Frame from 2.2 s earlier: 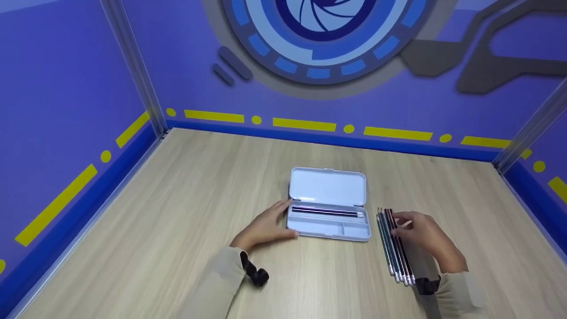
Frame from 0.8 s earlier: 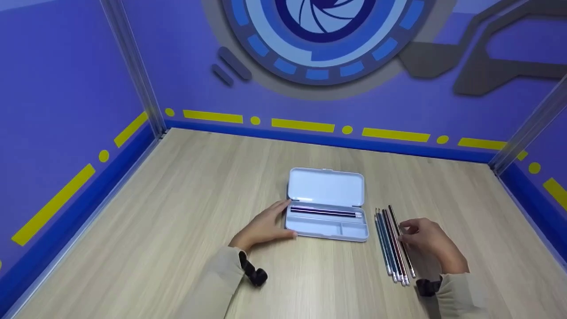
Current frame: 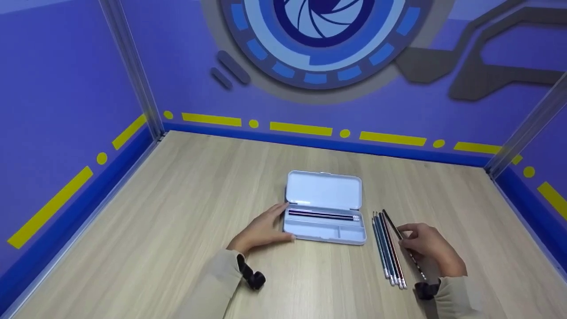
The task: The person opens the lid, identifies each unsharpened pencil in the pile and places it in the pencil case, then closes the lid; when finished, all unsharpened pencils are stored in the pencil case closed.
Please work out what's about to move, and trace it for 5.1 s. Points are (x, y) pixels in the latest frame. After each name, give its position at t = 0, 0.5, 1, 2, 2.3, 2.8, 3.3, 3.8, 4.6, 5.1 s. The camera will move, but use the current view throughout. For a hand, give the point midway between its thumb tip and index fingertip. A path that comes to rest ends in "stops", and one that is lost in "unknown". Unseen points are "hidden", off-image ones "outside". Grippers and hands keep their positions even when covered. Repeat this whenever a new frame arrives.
dark striped unsharpened pencil: (404, 245) (401, 235) (384, 213) (341, 199) (334, 203) (326, 211) stops
right hand: (402, 240) (399, 232) (385, 215) (343, 204) (335, 207) (327, 215) (326, 218) (327, 217) (358, 219) (379, 224)

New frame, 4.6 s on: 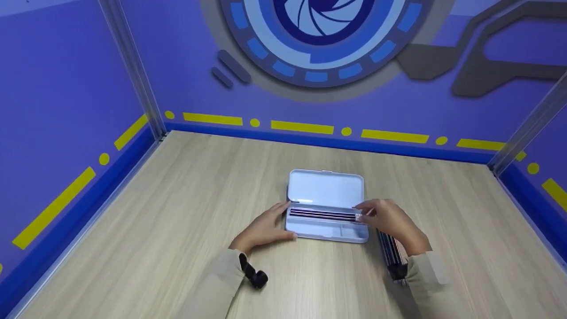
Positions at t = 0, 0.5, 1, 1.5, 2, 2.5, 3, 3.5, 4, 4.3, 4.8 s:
red unsharpened pencil: (396, 248) (396, 248) (396, 248) (397, 246) (399, 242) (401, 241) (398, 233) (390, 218) (368, 205) (353, 201) (335, 203)
right hand: (361, 218) (381, 223) (395, 235) (396, 239) (398, 238) (399, 238) (398, 233) (389, 220) (370, 210) (356, 206) (337, 207)

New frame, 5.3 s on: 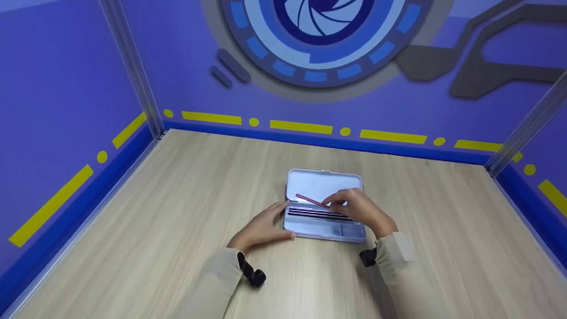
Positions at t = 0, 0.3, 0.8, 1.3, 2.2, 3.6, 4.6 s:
red unsharpened pencil: (328, 207) (326, 209) (324, 218) stops
dark striped unsharpened pencil: (390, 247) (390, 247) (390, 247) (390, 247) (390, 247) (393, 243) (398, 235)
right hand: (329, 211) (328, 213) (327, 214) (331, 214) (374, 217) (391, 235) (394, 229)

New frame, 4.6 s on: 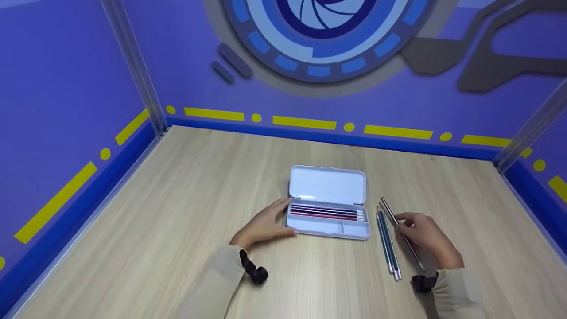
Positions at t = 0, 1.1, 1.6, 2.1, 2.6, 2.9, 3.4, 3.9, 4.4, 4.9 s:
dark striped unsharpened pencil: (402, 232) (377, 198) (355, 192) (336, 196) (326, 203) (326, 207) (327, 211) stops
right hand: (398, 227) (380, 200) (359, 197) (338, 201) (327, 207) (325, 211) (325, 214) (327, 211) (336, 194) (348, 178)

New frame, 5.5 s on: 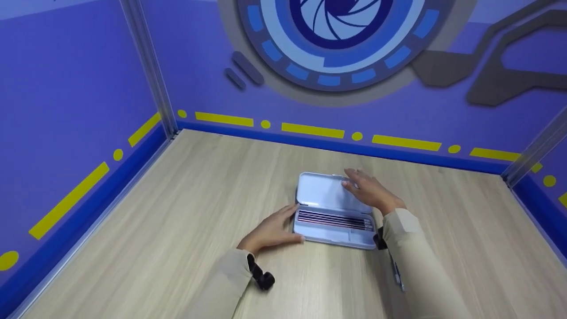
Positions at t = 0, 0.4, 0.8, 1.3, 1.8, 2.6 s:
pale blue hinged pencil case: (335, 211) (335, 210) (335, 211) (335, 215) (335, 225) (334, 225)
right hand: (346, 180) (341, 182) (343, 184) (347, 193) (346, 214) (341, 238)

